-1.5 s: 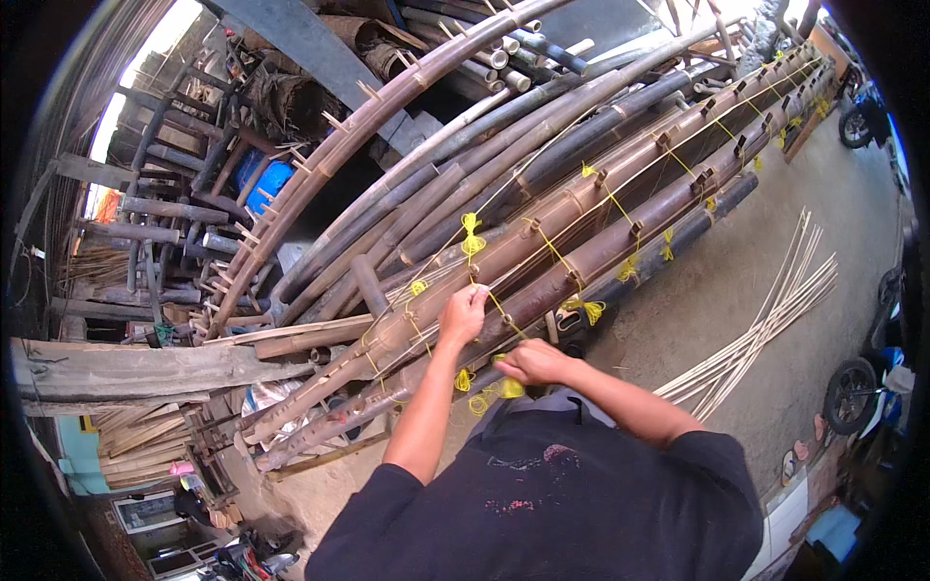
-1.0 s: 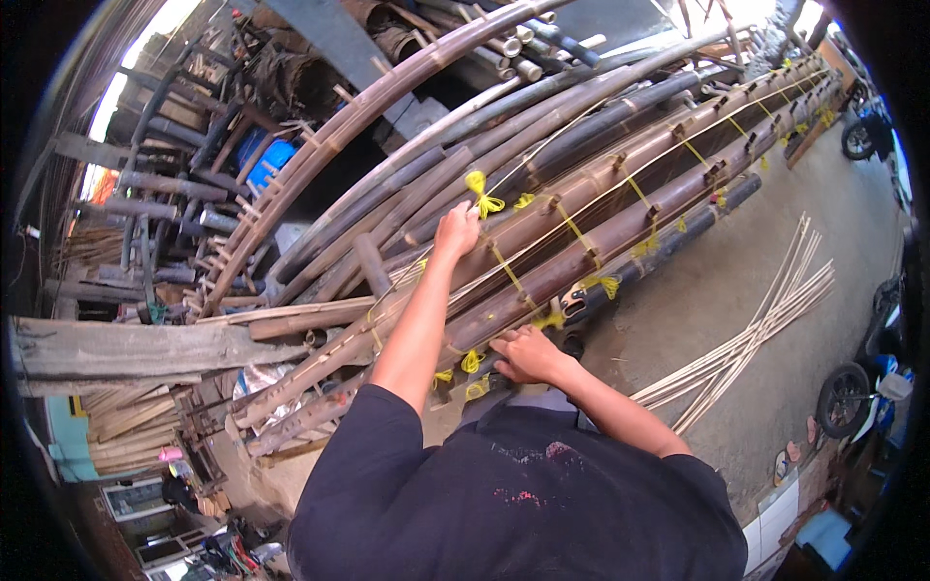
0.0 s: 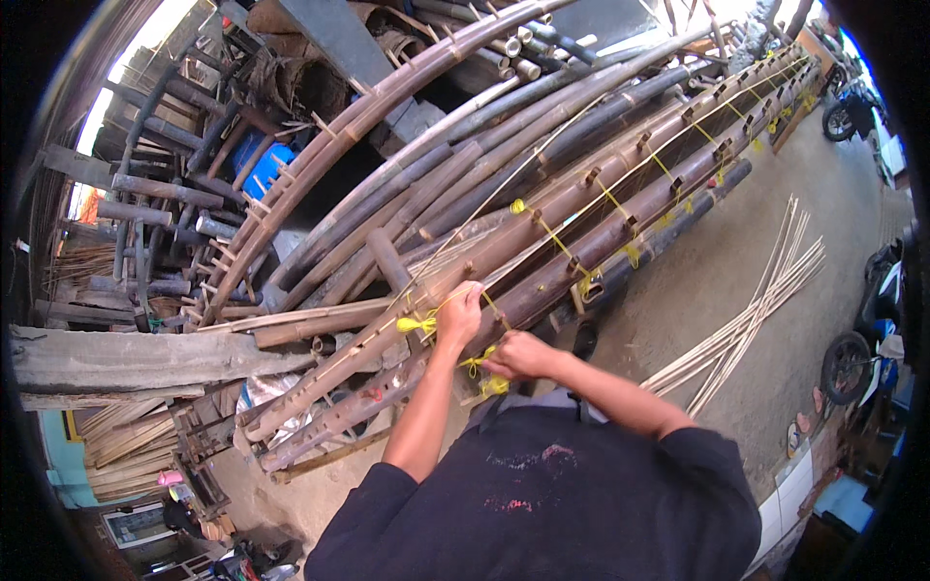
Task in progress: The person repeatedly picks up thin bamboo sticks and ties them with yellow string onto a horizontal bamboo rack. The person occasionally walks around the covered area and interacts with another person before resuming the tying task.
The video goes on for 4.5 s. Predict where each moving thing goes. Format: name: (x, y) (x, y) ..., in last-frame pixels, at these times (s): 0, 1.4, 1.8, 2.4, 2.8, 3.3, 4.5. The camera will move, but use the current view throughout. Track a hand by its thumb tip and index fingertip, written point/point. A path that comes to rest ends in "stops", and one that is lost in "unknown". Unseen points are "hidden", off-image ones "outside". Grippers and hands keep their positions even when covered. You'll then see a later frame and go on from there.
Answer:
thin bamboo stick: hidden hidden hidden hidden hidden (696, 362) (850, 268)
yellow string bundle: (491, 381) hidden (527, 327) hidden hidden hidden hidden
yellow string bundle: hidden (349, 351) (382, 240) hidden hidden hidden hidden
yellow string bundle: hidden (372, 277) (428, 372) (534, 347) hidden hidden hidden
left hand: (478, 285)/(480, 286) (431, 336)/(433, 331) (394, 258)/(405, 266) (529, 193)/(525, 185) (696, 360)/(691, 352) (695, 380)/(694, 377) (781, 244)/(777, 253)
right hand: (486, 368)/(508, 366) (373, 302)/(388, 322) (445, 402)/(462, 402) (609, 357)/(602, 361) (689, 357)/(683, 360) (696, 366)/(694, 368) (847, 270)/(844, 272)

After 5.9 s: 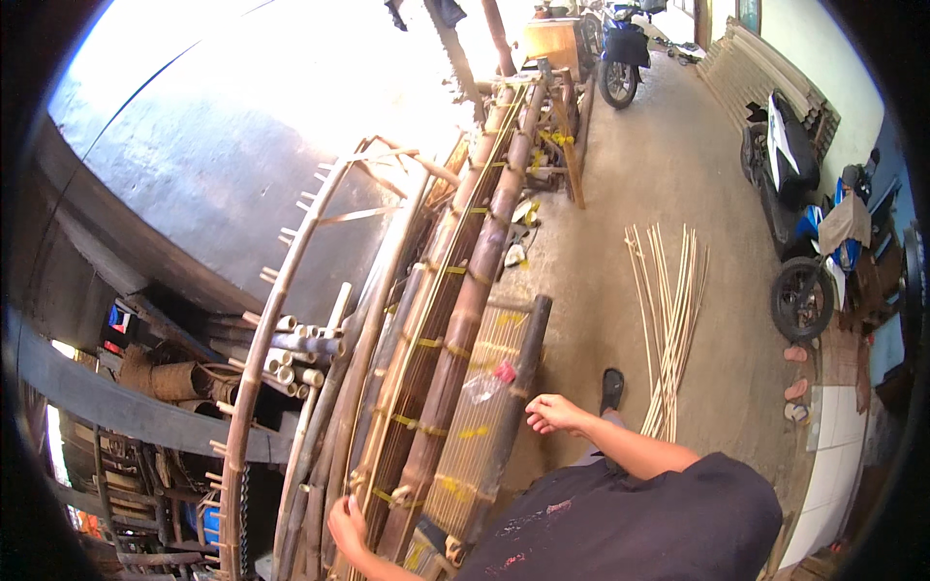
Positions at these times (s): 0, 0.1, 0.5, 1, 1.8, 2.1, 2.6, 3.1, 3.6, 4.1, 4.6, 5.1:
thin bamboo stick: (387, 399) (399, 366) (464, 212) (476, 197) (490, 164) (490, 158) (492, 151) (500, 132) (501, 120) (504, 98) (498, 119) (478, 171)
yellow string bundle: hidden hidden hidden hidden (509, 58) (481, 65) (481, 65) (492, 73) hidden hidden hidden hidden
yellow string bundle: hidden hidden hidden hidden (487, 92) (506, 107) (540, 135) (572, 129) hidden hidden hidden (550, 139)
yellow string bundle: hidden hidden hidden (559, 138) (559, 138) (559, 138) (559, 138) (499, 110) (424, 84) (489, 93) hidden hidden
left hand: (353, 499)/(348, 500) (371, 434)/(362, 434) (504, 190)/(490, 189) (504, 131)/(500, 132) (511, 124)/(502, 125) (506, 117)/(504, 124) (501, 111)/(502, 117) (484, 112)/(482, 118) (515, 102)/(511, 105) (505, 87)/(509, 91) (472, 105)/(470, 113) (498, 152)/(490, 157)
right hand: (530, 406)/(527, 413) (545, 381)/(542, 389) (608, 251)/(604, 258) (581, 181)/(580, 188) (516, 94)/(513, 96) (475, 113)/(478, 113) (538, 121)/(545, 126) (547, 115)/(546, 118) (478, 87)/(479, 96) (542, 96)/(552, 100) (544, 112)/(540, 110) (480, 114)/(480, 128)

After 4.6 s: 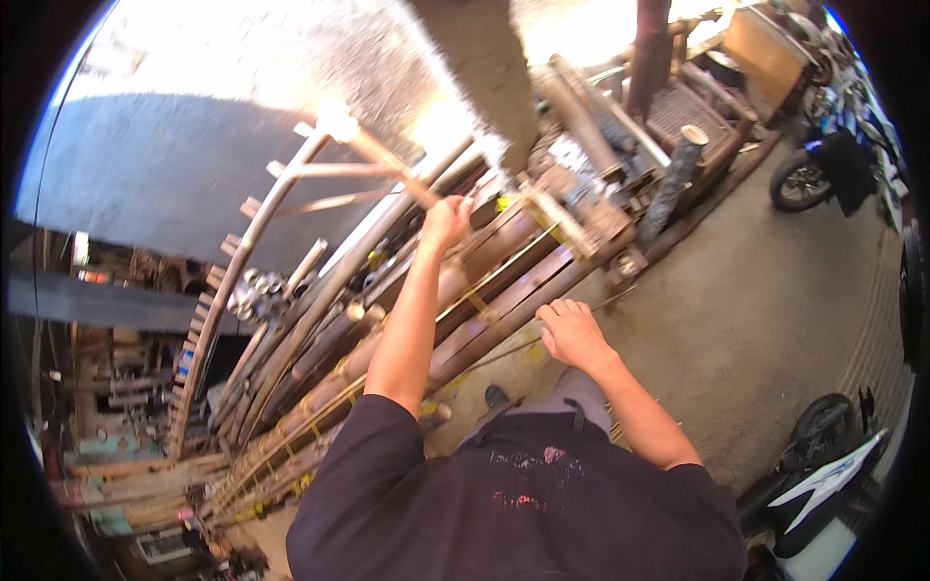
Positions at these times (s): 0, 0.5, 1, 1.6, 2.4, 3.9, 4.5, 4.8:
thin bamboo stick: (443, 309) (345, 395) (368, 373) hidden hidden hidden hidden hidden
yellow string bundle: hidden (349, 338) (355, 369) hidden hidden hidden hidden hidden
yellow string bundle: hidden hidden (429, 401) (568, 377) (492, 432) hidden hidden hidden
left hand: (468, 201)/(465, 206) (417, 351)/(409, 341) (409, 341)/(411, 339) (459, 256)/(458, 251) (496, 379)/(502, 361) outside (416, 561)/(418, 555) outside
right hand: (545, 334)/(543, 324) (352, 365)/(358, 367) (427, 414)/(445, 413) (568, 377)/(555, 374) (585, 547)/(605, 539) outside unknown

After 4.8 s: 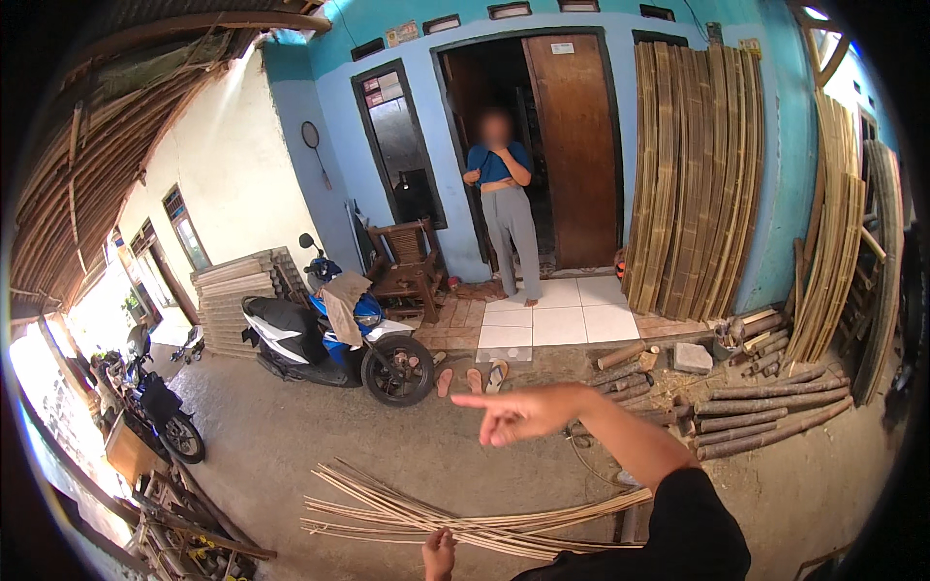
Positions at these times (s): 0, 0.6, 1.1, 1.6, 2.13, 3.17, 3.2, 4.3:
left hand: (444, 532)/(450, 532) (480, 548)/(471, 539) (470, 549)/(465, 544) outside/(423, 577) outside outside outside outside
right hand: (493, 435)/(455, 381) (484, 201)/(504, 162) (457, 444)/(449, 445) (451, 555)/(460, 558) outside unknown

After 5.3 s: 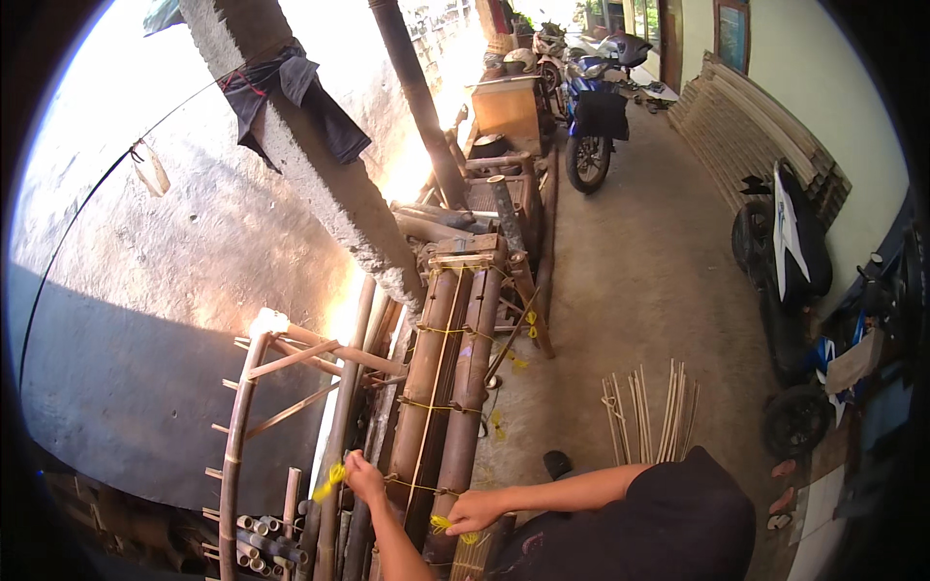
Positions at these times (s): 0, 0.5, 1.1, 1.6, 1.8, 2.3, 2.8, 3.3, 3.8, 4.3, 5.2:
thin bamboo stick: (417, 472) (417, 472) (417, 472) (417, 472) (417, 472) outside outside (414, 408) (414, 408) (414, 408) hidden
yellow string bundle: (330, 481) (363, 459) (353, 473) hidden hidden hidden hidden hidden hidden hidden hidden
yellow string bundle: (450, 527) (576, 395) (578, 420) (545, 438) (482, 531) (482, 531) (482, 531) hidden hidden hidden hidden
yellow string bundle: hidden hidden hidden hidden outside (416, 556) outside hidden hidden hidden hidden
left hand: (356, 453)/(361, 452) (368, 457)/(373, 458) (368, 461)/(372, 465) (338, 530)/(337, 526) outside outside outside (350, 552)/(352, 551) (440, 499)/(434, 483) (585, 324)/(580, 317) (630, 237)/(620, 238)
right hand: (450, 531)/(469, 523) (579, 383)/(573, 398) (573, 412)/(573, 425) (557, 435)/(547, 445) (491, 540)/(483, 548) outside outside outside (586, 558)/(588, 553) (660, 414)/(657, 413) (703, 307)/(704, 316)

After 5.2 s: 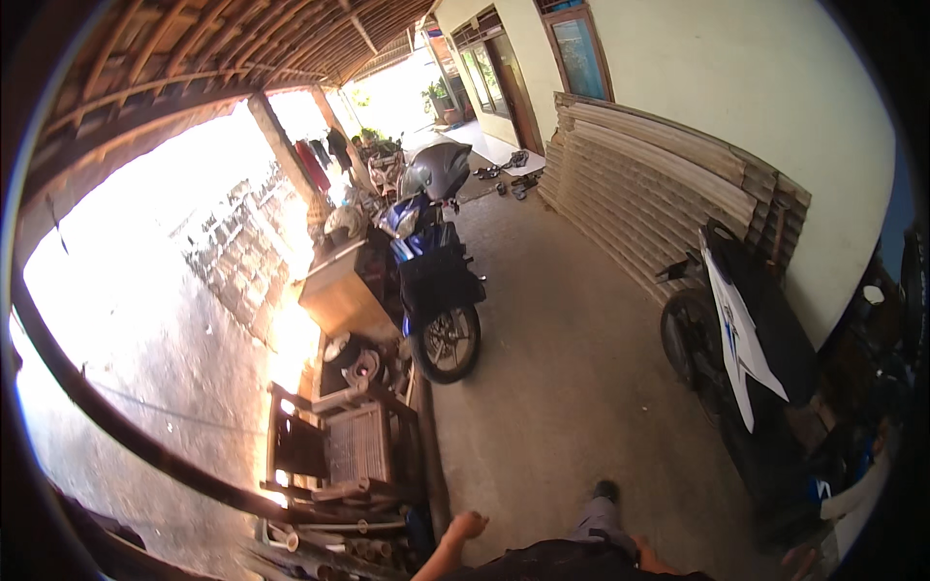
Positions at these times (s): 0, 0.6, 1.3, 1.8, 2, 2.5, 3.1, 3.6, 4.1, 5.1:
left hand: (494, 519)/(484, 516) (485, 429)/(482, 442) (540, 321)/(534, 327) (522, 247)/(526, 251) (515, 246)/(515, 253) (471, 197)/(471, 202) (467, 193)/(469, 197) (425, 166)/(426, 168) (446, 163)/(446, 166) (429, 158)/(431, 161)
right hand: (629, 528)/(635, 530) (627, 344)/(626, 350) (617, 269)/(621, 274) (552, 187)/(551, 190) (505, 174)/(505, 181) (477, 151)/(478, 156) (450, 138)/(451, 142) (437, 129)/(436, 132) (433, 123)/(433, 126) (419, 124)/(419, 128)

